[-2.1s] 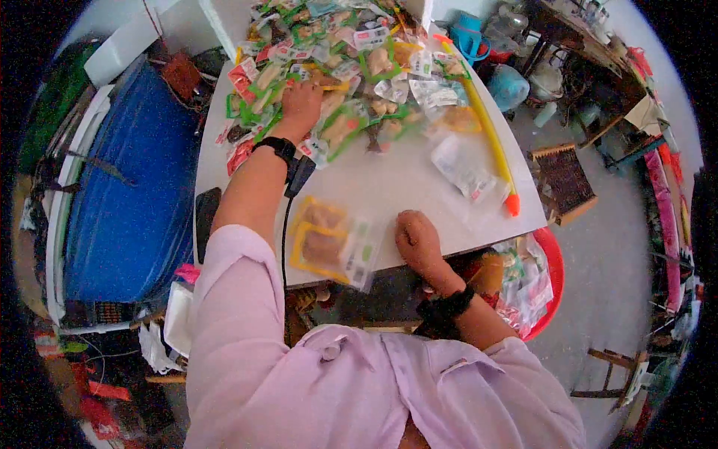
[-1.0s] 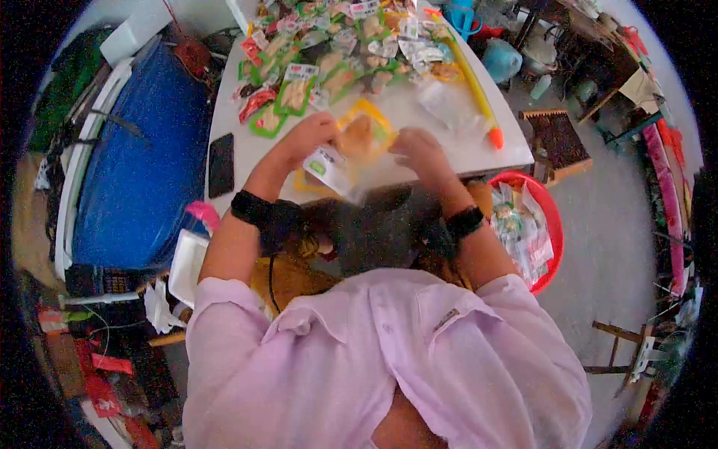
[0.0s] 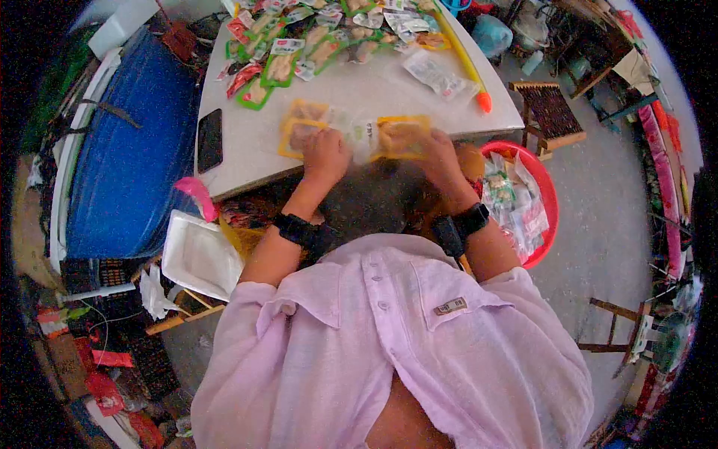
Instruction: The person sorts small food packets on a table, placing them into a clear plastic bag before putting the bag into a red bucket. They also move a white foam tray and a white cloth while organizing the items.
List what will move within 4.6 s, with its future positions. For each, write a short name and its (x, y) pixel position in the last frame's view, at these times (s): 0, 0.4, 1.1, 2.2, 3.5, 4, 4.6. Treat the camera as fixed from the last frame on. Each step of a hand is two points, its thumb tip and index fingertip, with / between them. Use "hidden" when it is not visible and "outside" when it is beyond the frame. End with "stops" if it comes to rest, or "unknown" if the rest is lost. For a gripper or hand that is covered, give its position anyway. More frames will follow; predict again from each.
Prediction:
clear plastic bag with yellow packets: (315, 129) (313, 129) (317, 133) (335, 184) (523, 218) hidden hidden
yellow food packet: (393, 137) (368, 129) (327, 128) hidden hidden hidden hidden
left hand: (341, 144)/(338, 144) (343, 141)/(337, 137) (344, 163)/(340, 148) (324, 149)/(325, 149) (298, 209)/(298, 208) (255, 201)/(255, 198) (239, 258)/(235, 258)
right hand: (415, 133)/(408, 128) (374, 139)/(371, 132) (357, 158)/(352, 155) (386, 164)/(391, 153) (554, 238)/(554, 238) (508, 199)/(508, 197) (487, 157)/(490, 144)

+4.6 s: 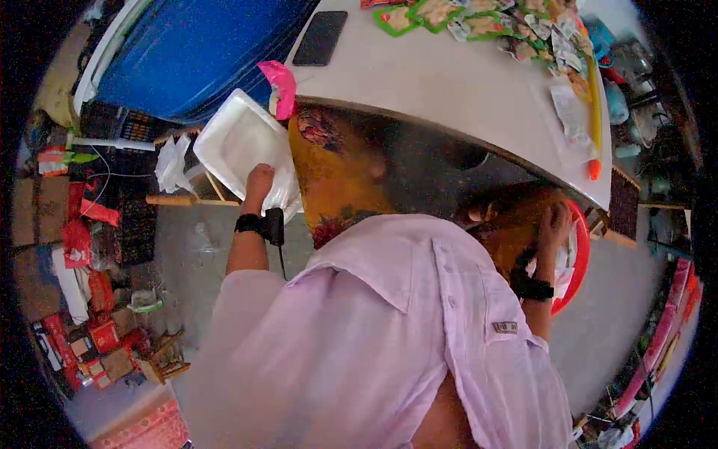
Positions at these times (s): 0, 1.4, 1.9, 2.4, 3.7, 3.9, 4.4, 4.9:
clear plastic bag: (273, 180) (426, 81) (411, 68) (400, 70) (425, 70) (427, 81) (427, 80) (435, 90)
green food packet: (435, 11) (435, 11) (435, 11) (434, 3) (473, 108) (474, 119) (475, 125) (498, 132)
left hand: (272, 169)/(267, 166) (437, 102)/(437, 93) (422, 97)/(421, 93) (420, 93)/(418, 85) (432, 95)/(427, 89) (438, 105)/(435, 98) (438, 105)/(435, 101) (456, 115)/(452, 109)
right hand: (549, 209)/(557, 200) (433, 104)/(437, 104) (459, 83)/(462, 84) (428, 28)/(436, 11) (450, 137)/(462, 117) (478, 110)/(497, 95) (497, 132)/(500, 113) (504, 160)/(515, 148)

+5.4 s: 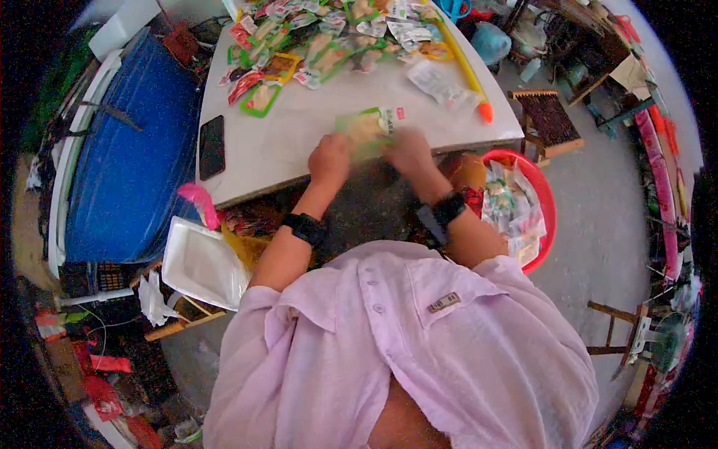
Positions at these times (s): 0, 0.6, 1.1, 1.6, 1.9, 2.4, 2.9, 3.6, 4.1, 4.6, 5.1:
clear plastic bag: (314, 137) (313, 135) (323, 136) (318, 131) (318, 131) (318, 131) (316, 134) (322, 136) (323, 137) (331, 143) (331, 143)
green food packet: (369, 128) (334, 128) (325, 123) (325, 124) (325, 124) (325, 124) (328, 126) (328, 123) (328, 119) (330, 117) (333, 114)
green food packet: (261, 98) (261, 98) (261, 98) (267, 92) (261, 97) (345, 163) (402, 139) (352, 136) (322, 145) stops
left hand: (344, 143)/(339, 142) (349, 147)/(345, 147) (317, 123)/(309, 113) (269, 104)/(261, 94) (250, 107)/(248, 105) (325, 151)/(328, 146) (354, 160)/(344, 156) (362, 148)/(354, 150) (360, 154)/(354, 152) (328, 104)/(321, 95) (338, 70)/(329, 53)
right hand: (381, 152)/(384, 139) (361, 149)/(365, 148) (378, 127)/(380, 120) (378, 129)/(381, 124) (376, 130)/(379, 125) (371, 146)/(371, 144) (432, 145)/(429, 142) (376, 155)/(379, 147) (363, 159)/(364, 153) (393, 124)/(394, 120) (390, 132)/(393, 131)

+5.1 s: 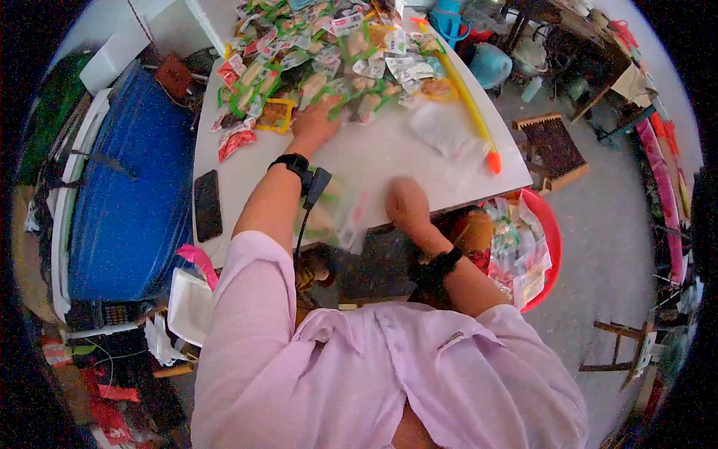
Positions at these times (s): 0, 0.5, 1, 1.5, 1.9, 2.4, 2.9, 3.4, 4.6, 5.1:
clear plastic bag: (333, 212) (333, 212) (314, 209) (321, 205) (320, 206) (321, 207) (323, 214) (333, 214) (378, 302) (536, 256)
green food packet: (332, 193) (332, 193) (314, 195) (326, 193) (326, 194) (328, 195) hidden hidden hidden hidden
green food packet: (320, 219) (320, 219) (303, 219) (307, 214) (306, 214) (306, 215) (309, 225) (309, 221) hidden hidden
green food packet: (333, 103) (317, 110) (371, 200) (421, 218) (397, 231) (388, 221) (347, 205) (344, 207) hidden hidden
left hand: (334, 120)/(323, 100) (307, 127)/(306, 124) (359, 216)/(362, 199) (355, 224)/(351, 214) (349, 221)/(344, 220) (351, 223)/(348, 219) (362, 238)/(361, 230) (363, 251)/(362, 234) (365, 289)/(374, 282) (327, 266)/(329, 264)
right hand: (392, 196)/(395, 194) (390, 199)/(393, 193) (386, 209)/(378, 203) (444, 233)/(439, 218) (424, 246)/(419, 234) (405, 238)/(400, 224) (375, 234)/(377, 228) (378, 235)/(376, 229) (404, 295)/(407, 284) (564, 266)/(562, 263)

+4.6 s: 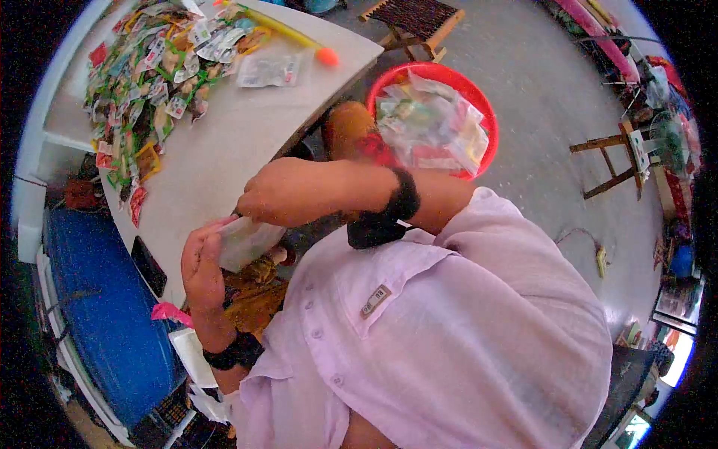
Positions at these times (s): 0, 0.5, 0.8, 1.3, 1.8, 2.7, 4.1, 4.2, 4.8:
clear plastic bag: (247, 241) (405, 99) (428, 106) (414, 110) hidden hidden (420, 105) stops
clear plastic bag: hidden hidden hidden hidden hidden (254, 352) (180, 241) (180, 239) (180, 226)
left hand: (213, 237)/(223, 227) (238, 243)/(242, 240) (253, 274)/(251, 271) (252, 274)/(248, 269) (216, 333)/(206, 334) (250, 353)/(244, 354) (197, 245)/(193, 246) (198, 243)/(193, 242) (192, 233)/(191, 235)
right hand: (264, 220)/(263, 210) (438, 87)/(436, 87) (447, 91)/(450, 93) (410, 98)/(412, 96) (347, 112)/(348, 107) (341, 129)/(338, 121) (354, 125)/(348, 114) (355, 125)/(349, 114) (319, 168)/(313, 162)

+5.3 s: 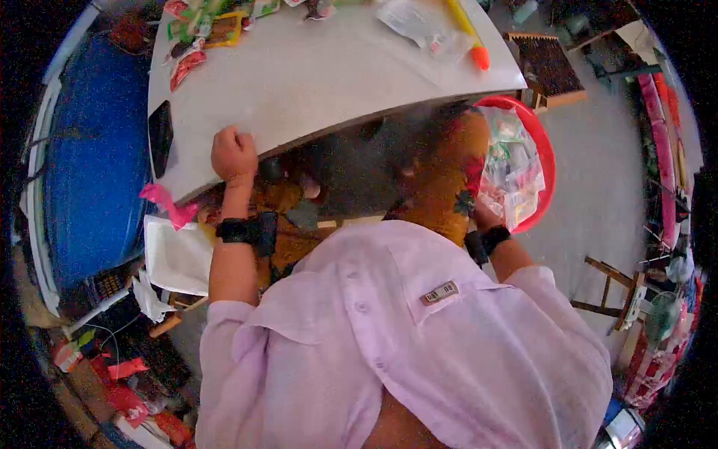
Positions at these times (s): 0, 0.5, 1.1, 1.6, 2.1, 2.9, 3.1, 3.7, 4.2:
clear plastic bag: (239, 116) (249, 119) (254, 122) (242, 114) (233, 111) (235, 115) stops

